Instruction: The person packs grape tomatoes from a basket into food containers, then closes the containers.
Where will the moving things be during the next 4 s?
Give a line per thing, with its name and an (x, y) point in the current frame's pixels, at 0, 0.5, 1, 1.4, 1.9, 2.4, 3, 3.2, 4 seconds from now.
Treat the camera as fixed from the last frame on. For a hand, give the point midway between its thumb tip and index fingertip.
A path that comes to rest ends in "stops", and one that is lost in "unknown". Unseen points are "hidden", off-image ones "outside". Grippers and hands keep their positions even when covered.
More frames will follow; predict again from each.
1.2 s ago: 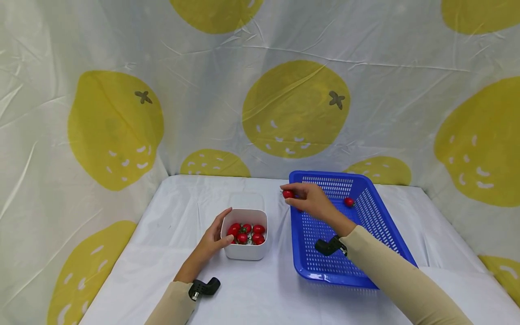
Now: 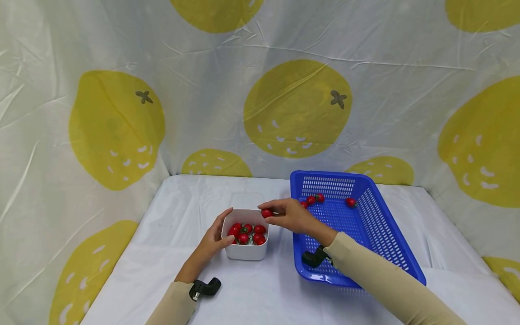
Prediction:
red grape tomato: (266, 213) (265, 216) (265, 216) (260, 229) stops
right hand: (267, 214) (267, 217) (267, 217) (267, 217) (267, 216) (269, 209) (281, 199) (285, 195) (302, 188)

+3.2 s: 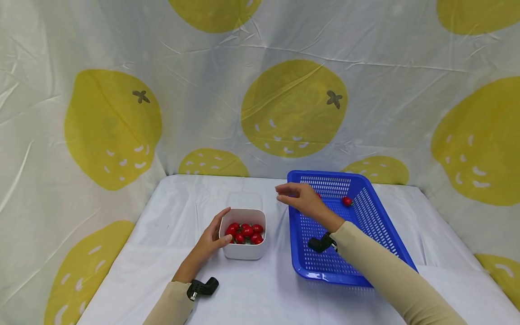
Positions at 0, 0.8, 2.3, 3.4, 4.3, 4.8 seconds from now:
right hand: (282, 194) (299, 187) (318, 191) (319, 199) stops

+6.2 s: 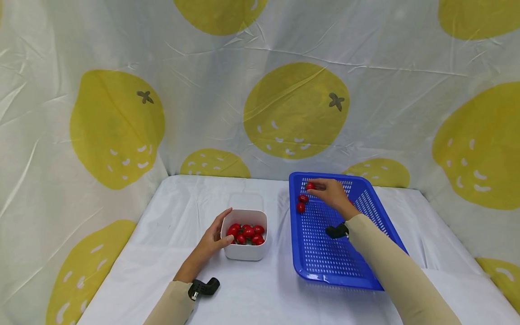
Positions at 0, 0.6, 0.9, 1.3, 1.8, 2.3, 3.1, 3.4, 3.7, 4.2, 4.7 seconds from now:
red grape tomato: (310, 187) (301, 184) (294, 186) (286, 191) (274, 198) (268, 206) (265, 214) (265, 216) (261, 229) stops
right hand: (314, 187) (305, 186) (298, 186) (289, 191) (277, 199) (272, 208) (268, 216) stops

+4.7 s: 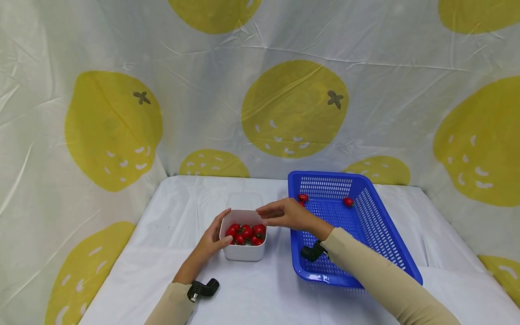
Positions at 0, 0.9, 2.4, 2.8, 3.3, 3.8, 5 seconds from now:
right hand: (266, 218) (274, 200) (303, 188) (305, 191) (307, 196) (307, 200) (306, 207)

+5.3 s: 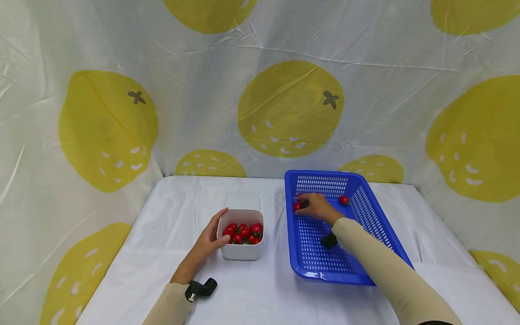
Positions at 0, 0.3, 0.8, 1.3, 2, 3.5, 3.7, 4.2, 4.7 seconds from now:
red grape tomato: (297, 206) (298, 206) (298, 205) (297, 205) (298, 198) (283, 197) (276, 200) (265, 210) (259, 221)
right hand: (301, 206) (301, 207) (301, 207) (301, 206) (302, 200) (285, 198) (279, 202) (268, 213) (261, 223)

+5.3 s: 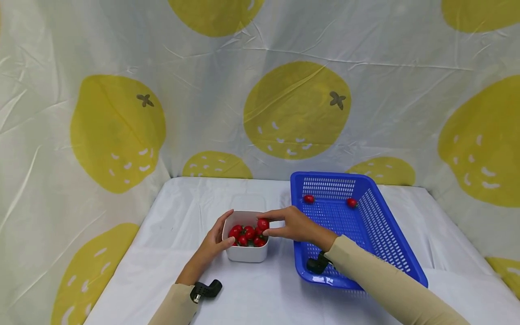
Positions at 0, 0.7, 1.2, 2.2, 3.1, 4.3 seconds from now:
right hand: (265, 227) (265, 230) (265, 230) (265, 228) (271, 215) (310, 186)

